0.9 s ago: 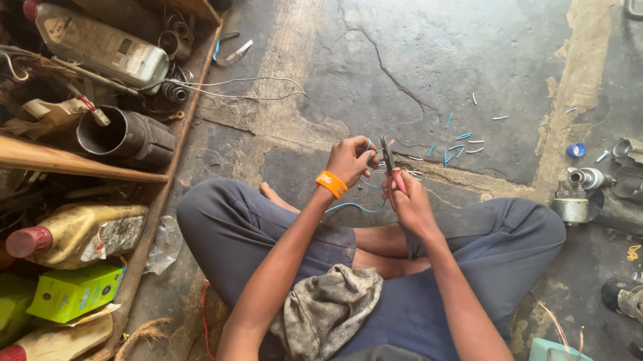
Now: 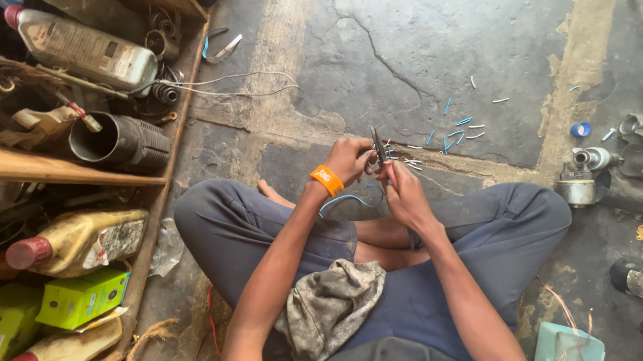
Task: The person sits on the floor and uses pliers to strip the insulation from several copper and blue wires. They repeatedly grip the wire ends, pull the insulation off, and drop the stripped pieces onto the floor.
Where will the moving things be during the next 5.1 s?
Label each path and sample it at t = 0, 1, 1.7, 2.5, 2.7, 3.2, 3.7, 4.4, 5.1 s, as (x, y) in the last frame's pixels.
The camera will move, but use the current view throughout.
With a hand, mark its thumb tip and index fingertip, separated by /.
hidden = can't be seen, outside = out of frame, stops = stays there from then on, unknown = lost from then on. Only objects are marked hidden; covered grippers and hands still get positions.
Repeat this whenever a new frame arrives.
red-handled pliers: (383, 158) (409, 148) (376, 163) (387, 143) (393, 137) (401, 160) (397, 162) (397, 162) (497, 156)
long blue wire: (347, 197) (346, 170) (363, 197) (317, 152) (319, 160) (342, 219) (344, 218) (354, 209) (354, 160)
left hand: (372, 153)/(374, 154) (369, 151)/(355, 115) (367, 127)/(376, 120) (375, 133)/(375, 131) (384, 144)/(373, 137) (396, 160)/(388, 157) (392, 164)/(377, 165) (395, 163)/(376, 169) (378, 152)/(356, 162)
right hand: (391, 183)/(383, 168) (410, 171)/(405, 160) (372, 168)/(365, 175) (393, 145)/(382, 152) (394, 147)/(386, 138) (405, 185)/(404, 180) (403, 193)/(399, 182) (400, 188)/(396, 179) (496, 152)/(483, 154)

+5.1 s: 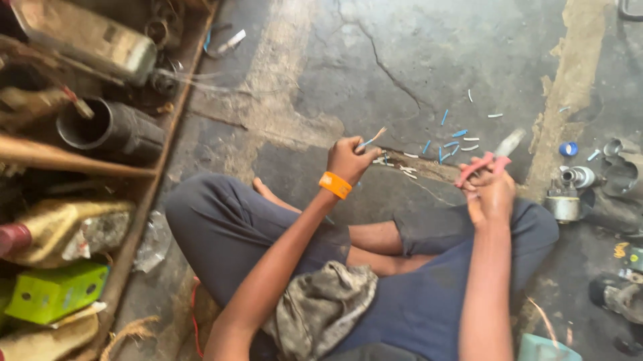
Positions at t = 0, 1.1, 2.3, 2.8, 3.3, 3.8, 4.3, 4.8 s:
red-handled pliers: (493, 160) (396, 158) (392, 168) (395, 159) (402, 155) stops
long blue wire: (352, 155) (333, 209) hidden (365, 151) (322, 140) (342, 134) (359, 129) (369, 113)
left hand: (376, 150)/(353, 158) (376, 146)/(382, 146) (384, 155)/(384, 158) (372, 128)/(376, 128) (389, 148)/(378, 112) (389, 149)/(390, 144) (390, 146)/(391, 144) (397, 139)/(392, 138)
right hand: (492, 156)/(480, 157) (402, 181)/(398, 181) (399, 187)/(395, 178) (398, 188)/(394, 179) (400, 182)/(397, 173) (402, 185)/(400, 173) (404, 178)/(396, 159) (411, 169)/(403, 161)

